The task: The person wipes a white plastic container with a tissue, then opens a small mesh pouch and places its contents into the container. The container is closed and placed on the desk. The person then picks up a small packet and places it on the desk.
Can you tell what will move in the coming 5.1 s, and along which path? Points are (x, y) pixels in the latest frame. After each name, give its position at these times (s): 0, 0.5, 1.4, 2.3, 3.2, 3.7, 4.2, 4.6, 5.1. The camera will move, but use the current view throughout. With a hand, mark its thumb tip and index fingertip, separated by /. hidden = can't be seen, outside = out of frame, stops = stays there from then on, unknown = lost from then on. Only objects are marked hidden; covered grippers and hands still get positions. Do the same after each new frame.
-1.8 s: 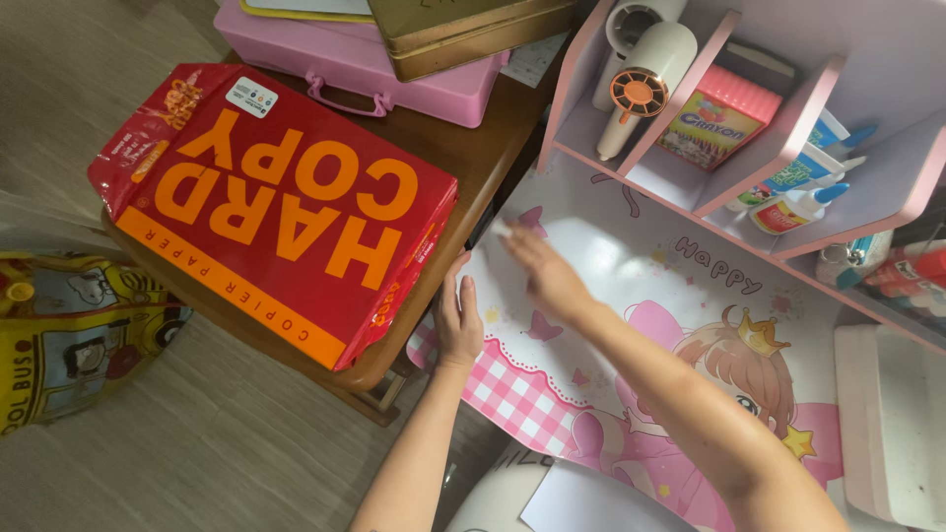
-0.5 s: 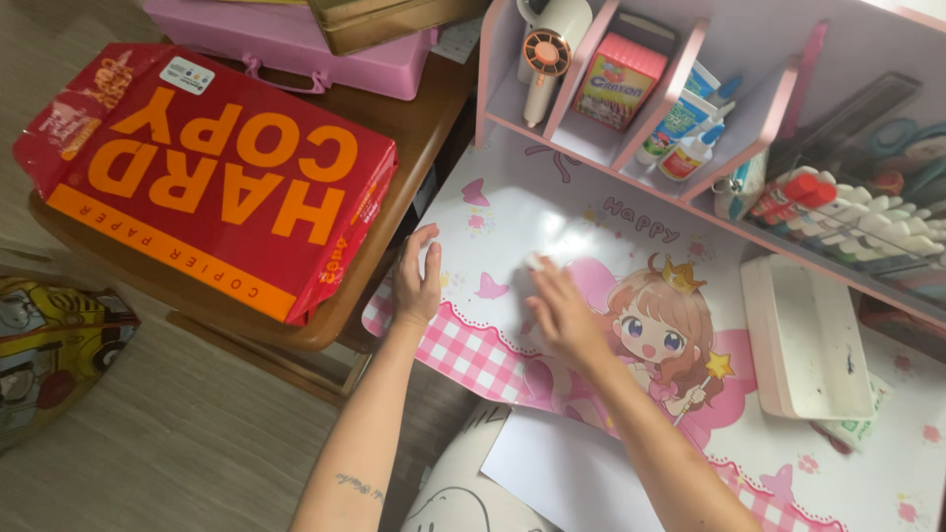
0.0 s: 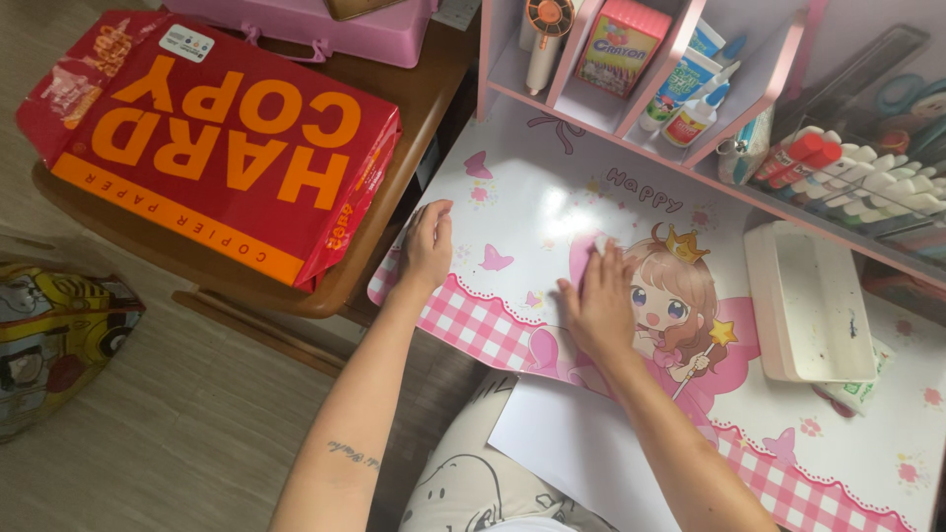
white tissue: (602, 244) (566, 224) (506, 189) (392, 319) (463, 273) (552, 271) (640, 269) (669, 257) (614, 256)
left hand: (444, 216)/(448, 204) (466, 217)/(480, 200) (346, 251)/(382, 231) (348, 248)/(383, 227) (374, 243)/(408, 226) (384, 240)/(420, 225) (436, 233)/(469, 221) (459, 224)/(490, 215) (448, 227)/(478, 220)
right hand: (562, 280)/(599, 246) (433, 305)/(463, 256) (508, 229)/(502, 193) (423, 356)/(386, 324) (435, 334)/(469, 275) (424, 355)/(394, 310) (651, 284)/(645, 244) (667, 282)/(667, 257) (566, 298)/(612, 257)

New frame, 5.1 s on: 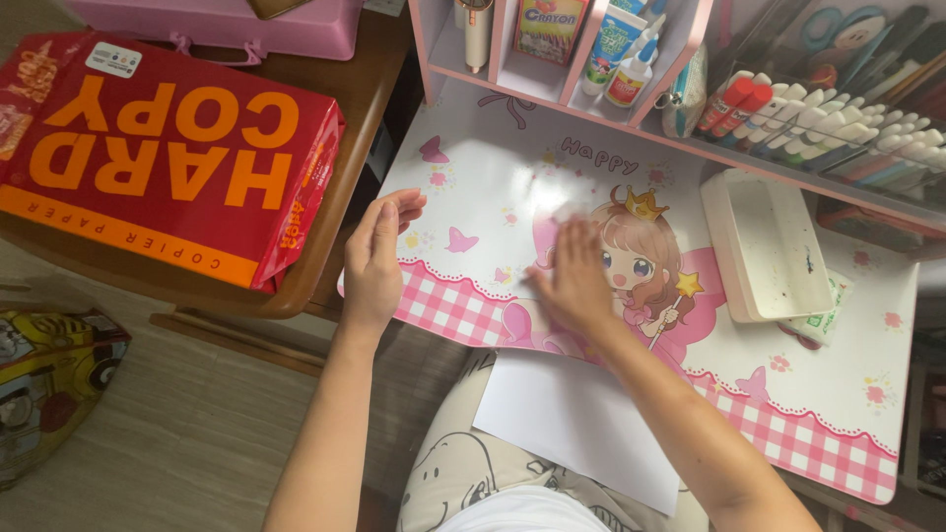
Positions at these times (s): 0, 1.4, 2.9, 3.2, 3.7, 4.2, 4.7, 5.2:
white tissue: (569, 219) (423, 256) (737, 335) (794, 365) (904, 395) (913, 378) (738, 325) hidden
deep white plastic container: (766, 245) (766, 245) (766, 245) (766, 245) (766, 245) (751, 268) (739, 285) (719, 294)
left hand: (385, 204)/(418, 195) (385, 222)/(418, 210) (744, 247)/(754, 251) (779, 270)/(787, 274) (806, 330)/(806, 315) (753, 355)/(776, 326) (693, 331)/(697, 328) (688, 313)/(675, 272)
right hand: (528, 266)/(568, 221) (388, 331)/(417, 266) (689, 384)/(736, 345) (749, 406)/(794, 368) (887, 430)/(891, 393) (935, 398)/outside (731, 343)/(740, 313) (725, 322)/(726, 312)

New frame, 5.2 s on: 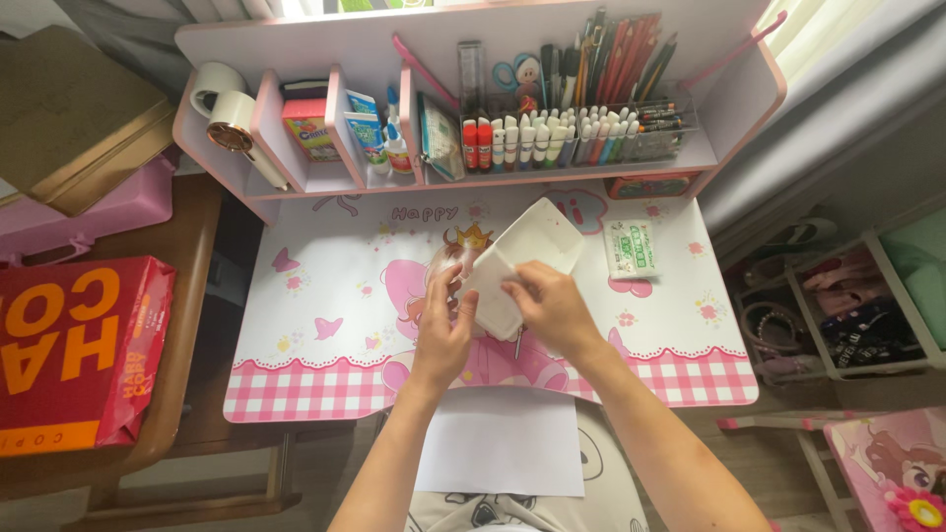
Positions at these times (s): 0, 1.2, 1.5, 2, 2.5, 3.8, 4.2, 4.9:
deep white plastic container: (520, 266) (477, 188) (489, 190) (463, 189) (477, 220) (456, 273) (435, 215) (411, 217)
left hand: (475, 292)/(461, 264) (369, 272)/(423, 237) (381, 277)/(441, 258) (367, 267)/(414, 240) (390, 272)/(434, 268) (353, 275)/(404, 261) (371, 274)/(411, 251) (391, 309)/(428, 261)
right hand: (506, 286)/(508, 279) (430, 338)/(413, 282) (405, 335)/(395, 278) (431, 342)/(404, 298) (519, 288)/(467, 255) (521, 280)/(491, 263) (482, 304)/(460, 284) (432, 368)/(406, 332)

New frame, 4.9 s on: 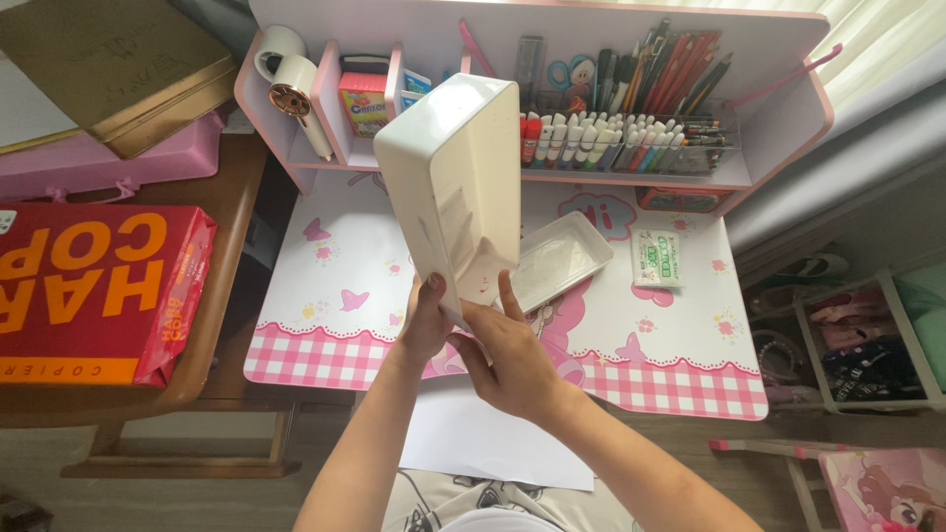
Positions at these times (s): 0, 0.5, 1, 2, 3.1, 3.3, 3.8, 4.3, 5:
white tissue: (500, 310) (497, 314) (490, 304) (476, 286) hidden hidden hidden (510, 247) hidden
deep white plastic container: (454, 195) (473, 190) (479, 187) (498, 194) (497, 229) (496, 232) (499, 226) (502, 250) (499, 200)
left hand: (434, 278)/(464, 240) (439, 259)/(478, 245) (438, 258)/(480, 238) (433, 220)/(486, 234) (400, 271)/(450, 266) (395, 277)/(444, 272) (398, 256)/(450, 254) (398, 263)/(443, 261) (407, 236)/(443, 220)
right hand: (466, 340)/(446, 301) (516, 309)/(478, 271) (490, 337)/(455, 300) (506, 316)/(479, 290) (497, 306)/(465, 277) (531, 275)/(502, 245) (471, 316)/(441, 287) (535, 285)/(510, 255) (503, 295)/(501, 272)

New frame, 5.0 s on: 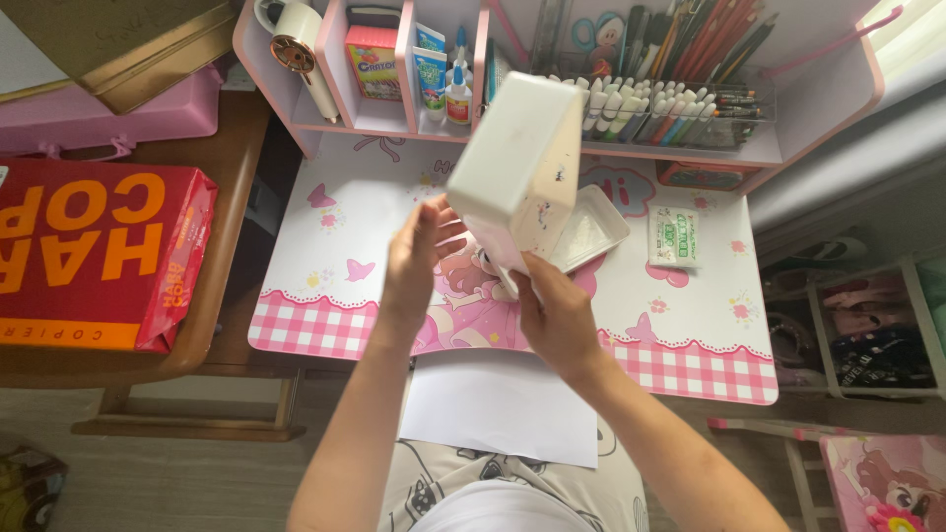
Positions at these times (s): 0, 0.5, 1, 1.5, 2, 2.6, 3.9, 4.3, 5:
white tissue: hidden hidden hidden hidden (525, 268) (506, 237) hidden hidden (568, 186)
deep white plastic container: (519, 174) (455, 163) (509, 167) (521, 175) (458, 171) (488, 168) (547, 225) (518, 189) (554, 197)
left hand: (421, 209)/(458, 193) (411, 250)/(463, 221) (436, 227)/(458, 275) (442, 225)/(457, 277) (408, 225)/(472, 209) (433, 232)/(482, 241) (491, 258)/(522, 298) (455, 231)/(502, 232) (491, 232)/(493, 295)
right hand: (519, 275)/(517, 251) (476, 306)/(456, 268) (514, 293)/(488, 251) (505, 297)/(489, 258) (546, 247)/(535, 221) (495, 263)/(492, 254) (523, 190)/(517, 159) (487, 270)/(478, 243) (555, 169)/(567, 137)

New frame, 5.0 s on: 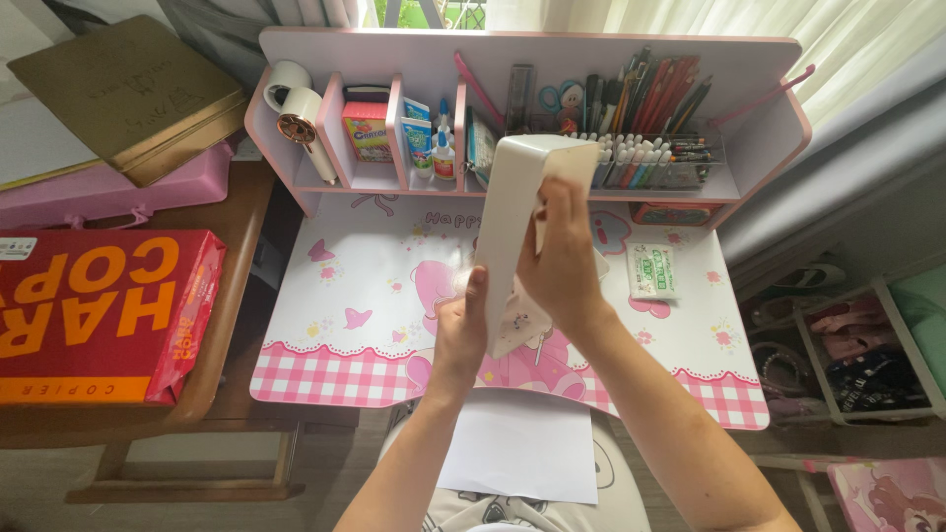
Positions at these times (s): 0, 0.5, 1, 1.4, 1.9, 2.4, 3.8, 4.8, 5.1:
white tissue: (538, 229) (566, 266) (592, 302) (612, 328) (620, 241) (485, 292) (457, 294) (544, 299) (524, 336)
deep white plastic container: (529, 239) (507, 216) (496, 267) (510, 329) (495, 283) (505, 256) (493, 256) (463, 259) (466, 246)
left hand: (474, 274)/(481, 333) (438, 253)/(492, 276) (395, 230)/(452, 266) (398, 254)/(446, 263) (375, 268)/(414, 306) (419, 285)/(441, 331) (410, 290)/(438, 330) (336, 286)/(374, 270) (343, 285)/(374, 272)
right hand: (526, 215)/(533, 187) (482, 349)/(466, 318) (521, 337)/(521, 316) (618, 355)/(584, 321) (626, 244)/(630, 232) (475, 337)/(477, 315) (461, 368)/(444, 323) (564, 272)/(566, 239) (568, 263)/(561, 233)

